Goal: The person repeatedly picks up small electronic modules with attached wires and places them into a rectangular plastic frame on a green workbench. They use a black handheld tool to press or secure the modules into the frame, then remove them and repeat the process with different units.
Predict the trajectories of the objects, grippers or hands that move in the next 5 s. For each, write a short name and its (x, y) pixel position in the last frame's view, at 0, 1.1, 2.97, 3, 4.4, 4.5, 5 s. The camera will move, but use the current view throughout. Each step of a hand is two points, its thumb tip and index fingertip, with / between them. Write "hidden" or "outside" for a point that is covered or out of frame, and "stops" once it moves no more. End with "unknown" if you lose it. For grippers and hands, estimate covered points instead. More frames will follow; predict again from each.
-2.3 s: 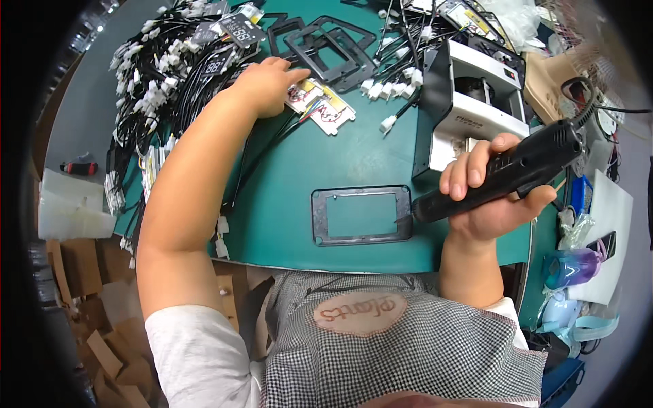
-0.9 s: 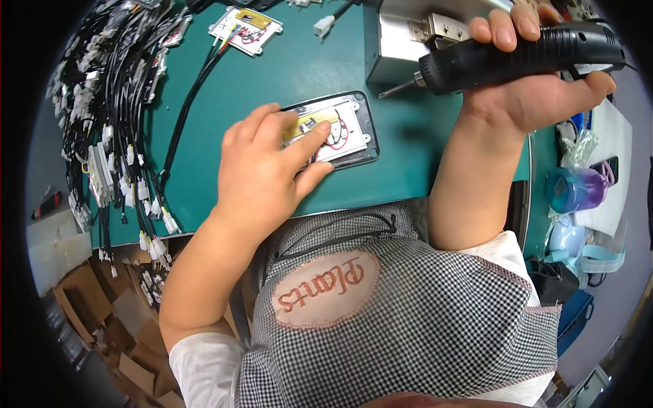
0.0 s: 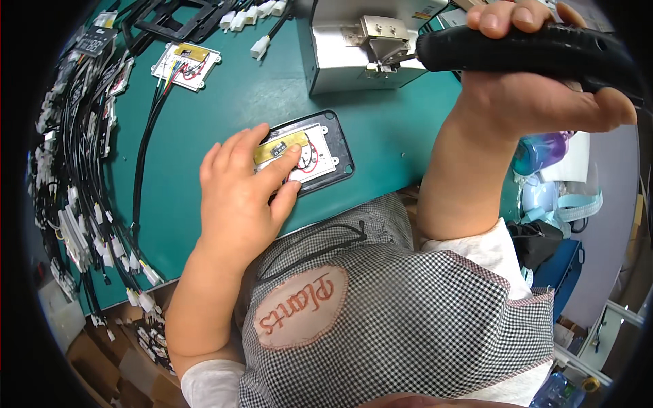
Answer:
black electric screwdriver: (531, 53) (443, 69) (475, 139) (472, 142) (500, 45) (511, 59) (509, 42)
right hand: (634, 149)/(571, 12) (547, 179)/(407, 22) (572, 234)/(477, 69) (566, 236)/(474, 73) (644, 134)/outside (633, 147)/(543, 3) (645, 137)/outside

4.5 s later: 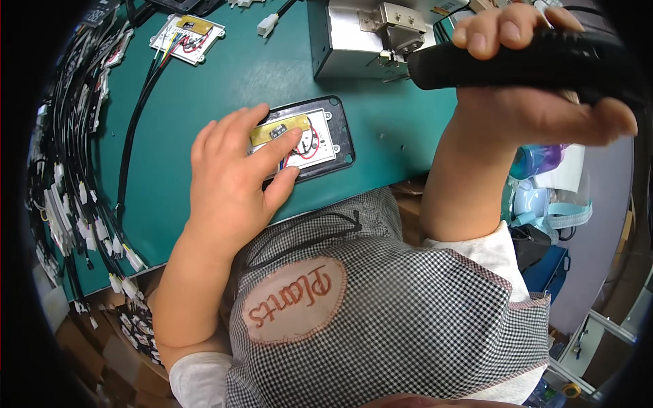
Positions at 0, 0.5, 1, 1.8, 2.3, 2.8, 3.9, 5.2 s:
black electric screwdriver: (525, 61) (524, 46) (443, 144) (269, 186) (444, 71) (480, 57) (421, 36) (419, 32)
black rectangular plastic frame: (302, 141) (302, 141) (281, 149) (254, 149) (249, 144) hidden hidden hidden
black rectangular plastic frame: hidden hidden hidden hidden outside outside (201, 167) (241, 164)
white display module with wires: (294, 141) (291, 139) (285, 145) (253, 134) (255, 140) hidden hidden hidden
white display module with wires: (188, 38) (188, 38) (188, 38) (188, 38) (188, 38) (188, 38) (188, 38) (136, 51)
left hand: (280, 171)/(291, 134) (283, 170)/(290, 133) (238, 182)/(245, 134) (253, 176)/(252, 141) (214, 180)/(208, 149) unknown
right hand: (634, 158)/(564, 16) (645, 151)/(568, 8) (577, 253)/(510, 45) (375, 316)/(195, 145) (576, 157)/outside (596, 130)/outside (574, 90)/outside (573, 85)/outside

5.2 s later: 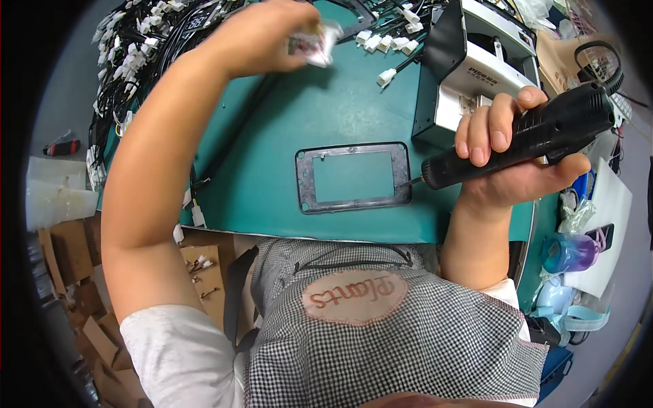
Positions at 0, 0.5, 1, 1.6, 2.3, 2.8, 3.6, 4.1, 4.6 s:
black electric screwdriver: (518, 139) (531, 139) (537, 132) (573, 163) (576, 162) (515, 152) (593, 176) (570, 156) (574, 160)
white display module with wires: (311, 44) (68, 122) (373, 171) (376, 171) (386, 174) stops
left hand: (299, 58)/(311, 27) (67, 108)/(91, 64) (363, 197)/(378, 167) (363, 196)/(375, 167) (374, 195)/(387, 169) stops
right hand: (592, 184)/(528, 86) (595, 179)/(550, 93) (598, 165)/(560, 93) (617, 266)/(613, 139) (635, 237)/(599, 122) (562, 244)/(501, 108) (626, 273)/(621, 151) (642, 223)/(593, 120) (642, 233)/(605, 127)

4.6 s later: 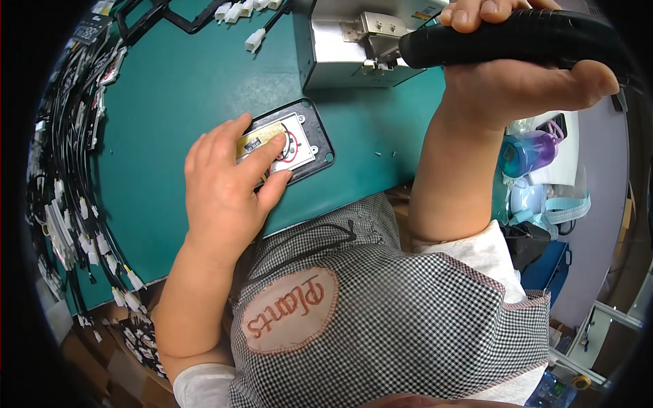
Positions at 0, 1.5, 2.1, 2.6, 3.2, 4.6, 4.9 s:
black electric screwdriver: (515, 41) (534, 56) (478, 94) (253, 176) (255, 197) (377, 144) (378, 123)
black rectangular plastic frame: (283, 145) (283, 145) (269, 153) (244, 163) (237, 165) hidden hidden
white display module with wires: (276, 146) (276, 149) (272, 150) (251, 159) (243, 167) hidden hidden
left hand: (276, 176)/(276, 141) (275, 178)/(275, 141) (248, 186)/(245, 138) (238, 193)/(237, 149) (252, 194)/(248, 137) (122, 36)/(104, 46) unknown
right hand: (642, 124)/outside (622, 165)/(567, 15) (592, 202)/(540, 20) (524, 292)/(141, 50) (391, 291)/(163, 157) (523, 264)/(255, 122) (526, 258)/(274, 94)

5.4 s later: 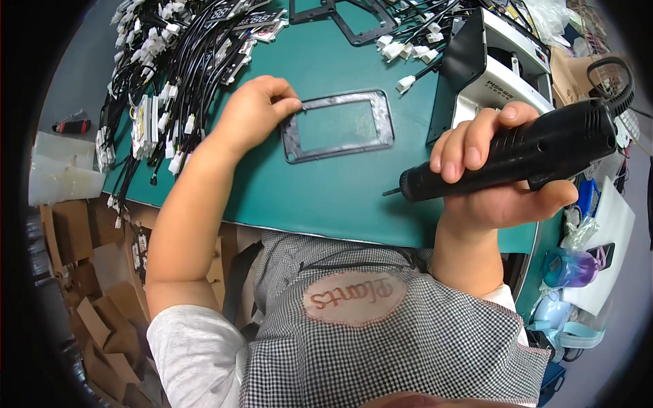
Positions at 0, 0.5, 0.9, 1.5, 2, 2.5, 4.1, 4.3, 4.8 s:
black electric screwdriver: (510, 155) (507, 158) (507, 160) (516, 170) (550, 194) (569, 230) (581, 181) (553, 194) (540, 188)
black rectangular plastic frame: (338, 126) (405, 195) stops
white display module with wires: outside outside outside (247, 15) (265, 173) (330, 173) (415, 196) (413, 195) (407, 194)
left hand: (296, 105)/(289, 103) (293, 82)/(285, 68) (266, 1)/outside unknown
right hand: (579, 222)/(508, 103) (579, 222)/(503, 116) (571, 234)/(491, 127) (570, 252)/(499, 135) (598, 271)/(580, 150) (601, 314)/(615, 209) (644, 260)/(617, 137) (605, 268)/(573, 149) (587, 255)/(522, 132)

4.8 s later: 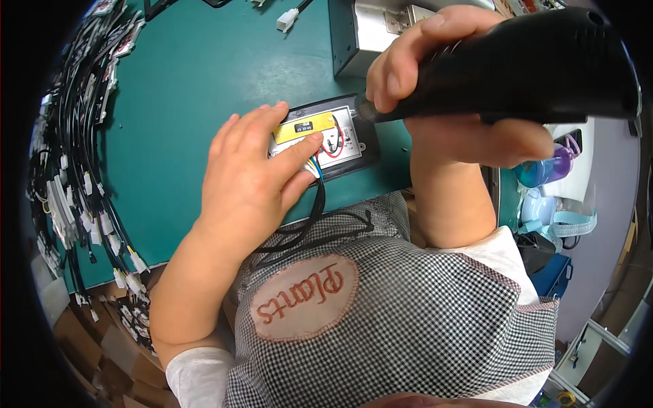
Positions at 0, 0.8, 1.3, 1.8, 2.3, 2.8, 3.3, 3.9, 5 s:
black electric screwdriver: (500, 76) (559, 63) (567, 89) (534, 111) (511, 150) (574, 106) (558, 81) (560, 82) (526, 154)
white display module with wires: (317, 139) (313, 139) (316, 139) (318, 138) (315, 138) (313, 139) (314, 139) (315, 138) (294, 156)
left hand: (294, 177)/(313, 138) (290, 177)/(307, 136) (295, 179)/(311, 140) (296, 176)/(310, 138) (290, 174)/(310, 137) (288, 174)/(308, 137) (293, 176)/(308, 138) (293, 175)/(308, 137) (303, 195)/(322, 211)
right hand: (590, 160)/(447, 9) (651, 181)/(590, 24) (640, 191)/(605, 51) (616, 203)/(550, 41) (557, 236)/(470, 82) (622, 222)/(616, 81) (640, 188)/(593, 46) (652, 198)/(598, 36) (625, 225)/(616, 114)

